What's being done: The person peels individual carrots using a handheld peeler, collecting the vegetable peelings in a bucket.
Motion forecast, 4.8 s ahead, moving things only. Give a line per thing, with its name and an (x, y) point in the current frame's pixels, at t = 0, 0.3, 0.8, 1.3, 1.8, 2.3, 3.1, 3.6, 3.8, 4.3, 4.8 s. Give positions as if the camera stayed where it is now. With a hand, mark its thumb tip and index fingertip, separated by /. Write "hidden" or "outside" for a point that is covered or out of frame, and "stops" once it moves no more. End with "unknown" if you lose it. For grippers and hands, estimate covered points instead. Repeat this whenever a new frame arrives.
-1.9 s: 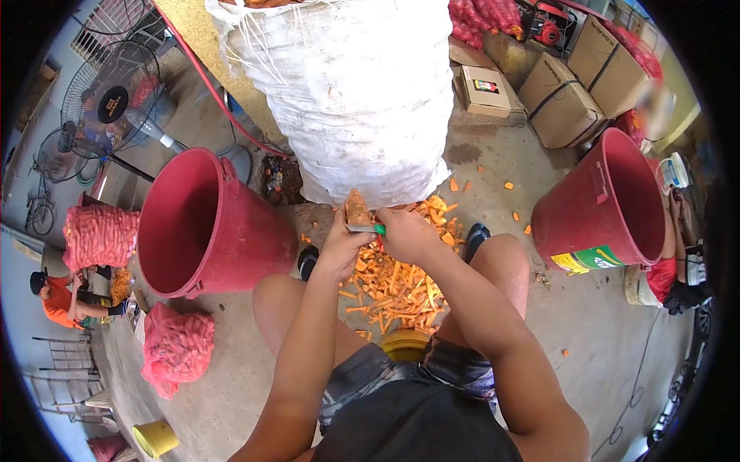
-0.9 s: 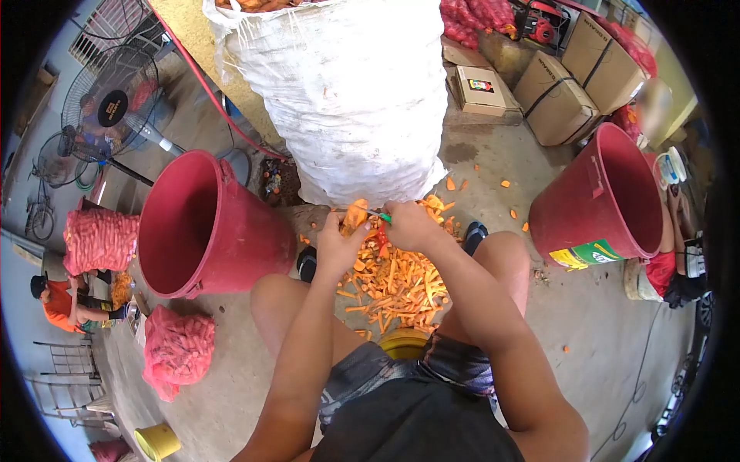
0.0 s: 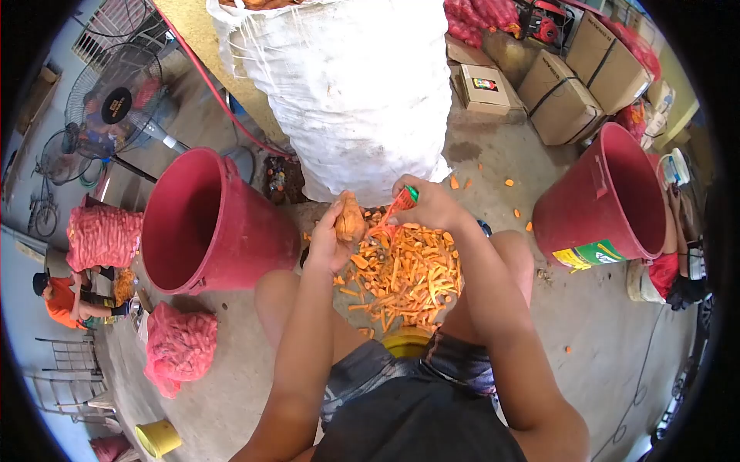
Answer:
green-handled knife: (410, 191) (412, 186) (412, 184) (423, 173) (416, 181) (414, 181) (417, 173) (423, 167) (424, 167) (413, 181) (424, 165)
orange peeler: (392, 210) (387, 202) (386, 209) (396, 191) (390, 202) (389, 198) (390, 194) (396, 184) (395, 182) (390, 203) (398, 183)
thick carrot: (349, 219) (352, 217) (363, 221) (363, 229) (362, 218) (359, 212) (356, 218) (358, 220) (347, 217) (360, 219) (355, 227)
left hand: (336, 203)/(349, 194) (349, 214)/(352, 197) (373, 240)/(364, 201) (360, 250)/(371, 208) (363, 236)/(370, 201) (349, 227)/(369, 201) (356, 235)/(354, 195) (338, 241)/(364, 199) (332, 236)/(353, 196) (369, 243)/(356, 197) (354, 255)/(359, 199)
right hand: (394, 222)/(399, 199) (388, 209)/(392, 187) (384, 211)/(387, 189) (394, 192)/(399, 176) (387, 205)/(390, 183) (385, 208)/(389, 184) (390, 197)/(396, 178) (394, 188)/(403, 170) (393, 189)/(403, 169) (386, 215)/(387, 188) (394, 187)/(402, 169)

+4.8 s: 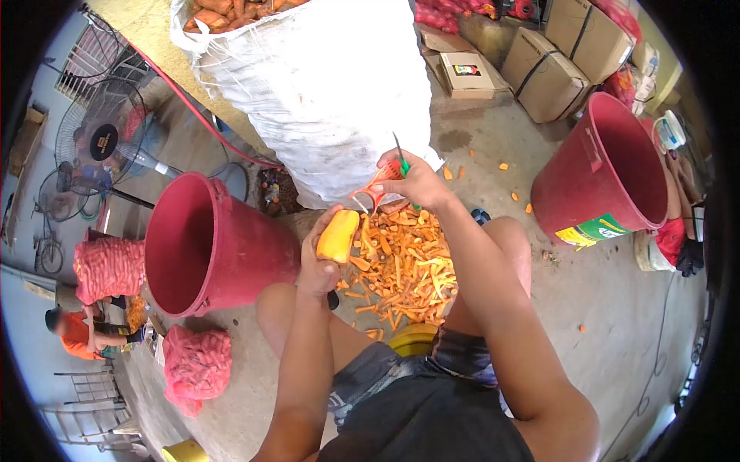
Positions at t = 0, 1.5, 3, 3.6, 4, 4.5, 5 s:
green-handled knife: (404, 163) (396, 169) (394, 182) (411, 168) (390, 184) (399, 185) (372, 200)
orange peeler: (379, 185) (369, 194) (372, 208) (384, 185) (368, 204) (377, 205) (365, 258)
thick carrot: (338, 236) (332, 222) (346, 226) (345, 227) (338, 220) (324, 220) (331, 223)
left hand: (338, 265)/(341, 207) (317, 241)/(334, 204) (356, 246)/(341, 210) (329, 241)/(345, 210) (316, 233)/(337, 202) (290, 224)/(324, 201) (320, 223)/(333, 202)
right hand: (376, 189)/(382, 170) (366, 199)/(371, 176) (370, 215)/(371, 188) (380, 188)/(389, 169) (363, 214)/(367, 189) (379, 208)/(387, 190) (369, 216)/(381, 210)

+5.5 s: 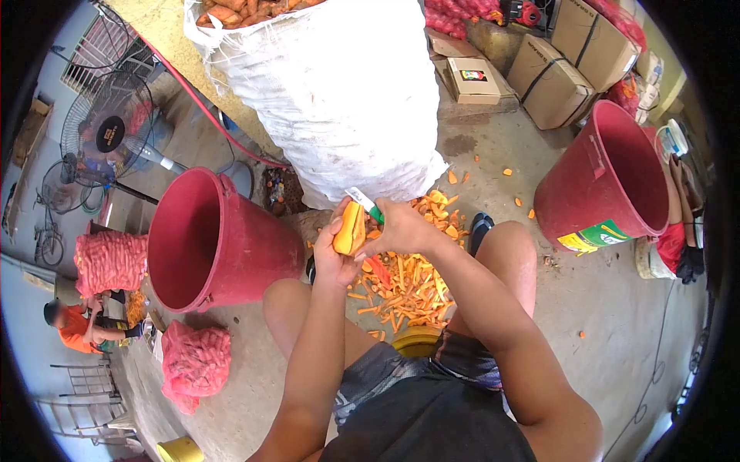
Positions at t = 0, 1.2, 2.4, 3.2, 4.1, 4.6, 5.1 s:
green-handled knife: (372, 210) (370, 228) (364, 232) (367, 225) (365, 227) (385, 189) (406, 173)
orange peeler: (375, 267) (366, 240) hidden (360, 260) (364, 260) (313, 215) (387, 182)
thick carrot: (349, 228) (340, 229) (342, 225) (348, 226) (337, 230) (192, 258) hidden
left hand: (338, 221)/(349, 200) (319, 217)/(326, 206) (317, 215)/(331, 216) (312, 209)/(342, 196) (326, 220)/(335, 210) (237, 208)/(250, 188) (254, 19)/(253, 21)
right hand: (362, 257)/(377, 220) (350, 255)/(376, 237) (346, 244)/(375, 234) (352, 259)/(378, 230) (360, 212)/(379, 236) (362, 205)/(367, 200) (410, 177)/(400, 164)

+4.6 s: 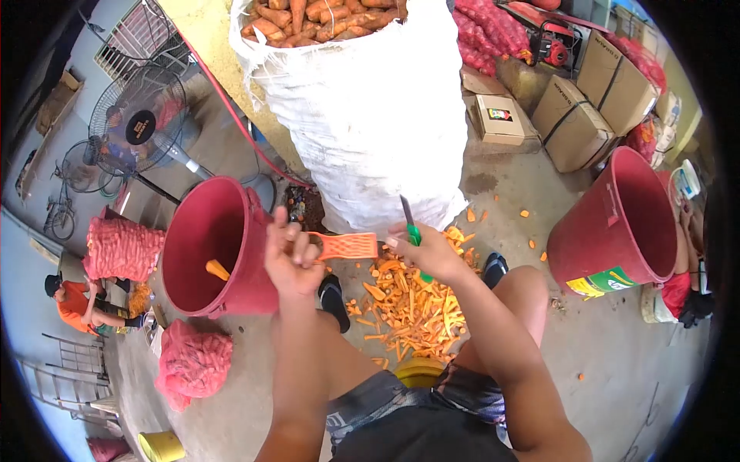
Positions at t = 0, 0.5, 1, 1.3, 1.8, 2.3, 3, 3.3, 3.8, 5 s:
green-handled knife: (412, 229) (432, 214) (431, 202) (434, 205) (410, 237) (394, 251) (401, 248) (431, 216) (420, 228) (422, 228)
orange peeler: (341, 245) (413, 221) (419, 212) (424, 218) (402, 255) (393, 270) (387, 269) (412, 235) (402, 244) (401, 247)
slender carrot: (345, 24) (345, 24) (348, 22) (332, 24) (352, 229) (376, 258) (371, 268) (374, 288) stops
left hand: (268, 229)/(283, 211) (303, 45)/(301, 45) (330, 34)/(330, 21) (321, 36)/(310, 19) (343, 226)/(361, 231) (374, 264)/(376, 259) (365, 255)/(378, 247) (370, 270)/(385, 263) (366, 261)/(380, 261) (371, 264)/(382, 264)
right hand: (389, 241)/(393, 237) (435, 219)/(428, 205) (437, 207)/(430, 198) (441, 211)/(433, 203) (418, 245)/(412, 237) (405, 265)/(402, 257) (388, 274)/(391, 248) (411, 240)/(420, 219) (401, 251)/(407, 224) (402, 253)/(409, 226)

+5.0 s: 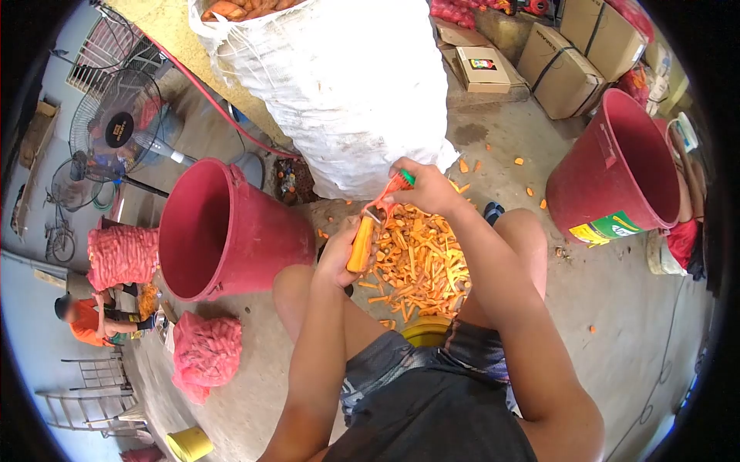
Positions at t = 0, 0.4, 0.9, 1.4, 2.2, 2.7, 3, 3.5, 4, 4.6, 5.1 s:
green-handled knife: (406, 174) (384, 210) (387, 207) (413, 179) (385, 211) (395, 195) (402, 184) (395, 197) (386, 208) (367, 228) (409, 165)
orange peeler: (386, 196) (369, 234) (367, 228) (388, 194) (366, 231) (372, 212) (380, 201) (375, 216) (369, 230) (393, 204) (410, 185)
slender carrot: (361, 245) (354, 234) (352, 236) (357, 246) (350, 237) (350, 241) (358, 246) (358, 245) (356, 242) (348, 223) (244, 204)
left hand: (357, 218)/(369, 218) (345, 212)/(360, 215) (344, 213)/(359, 213) (352, 218)/(367, 222) (342, 211)/(354, 213) (345, 215)/(357, 220) (352, 214)/(363, 218) (350, 214)/(366, 222) (350, 211)/(368, 221) (336, 209)/(343, 215) (231, 207)/(241, 198)
right hand: (388, 203)/(392, 175) (374, 237)/(371, 206) (372, 230)/(368, 203) (389, 196)/(394, 182) (370, 231)/(365, 208) (375, 218)/(376, 191) (383, 206)/(384, 179) (376, 224)/(371, 195) (370, 234)/(367, 205) (377, 232)/(374, 214) (424, 174)/(418, 165)

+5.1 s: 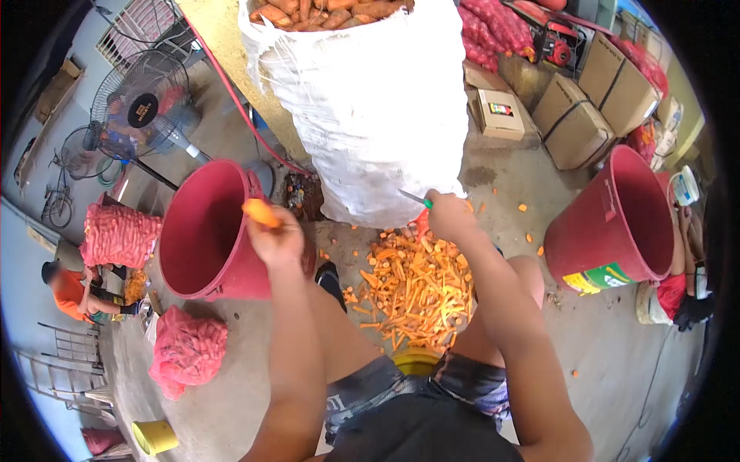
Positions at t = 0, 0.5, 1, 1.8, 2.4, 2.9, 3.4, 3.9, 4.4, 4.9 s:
green-handled knife: (425, 202) (436, 207) (435, 208) (435, 204) (393, 244) (412, 239) (406, 242) (399, 245) (391, 251) (408, 256)
orange peeler: (423, 222) (434, 224) (435, 226) (426, 221) (418, 247) (412, 267) (404, 268) (396, 269) (388, 271) (413, 286)
tapered carrot: hidden hidden hidden (324, 117) (382, 251) (377, 249) (391, 253) (379, 252) (371, 254) (371, 254)
left hand: (248, 214)/(260, 208) (347, 10)/(337, 3) (359, 26)/(349, 17) (299, 92)/(327, 86) (366, 235)/(386, 239) (371, 237)/(385, 248) (394, 266)/(396, 261) (389, 258)/(387, 260) (387, 256)/(367, 251) (381, 265)/(369, 242)
right hand: (438, 213)/(433, 204) (448, 208)/(437, 203) (447, 212)/(437, 208) (435, 208)/(428, 199) (405, 251)/(409, 240) (422, 251)/(421, 241) (421, 260)/(424, 258) (411, 256)/(413, 242) (401, 261)/(402, 250) (423, 279)/(419, 276)

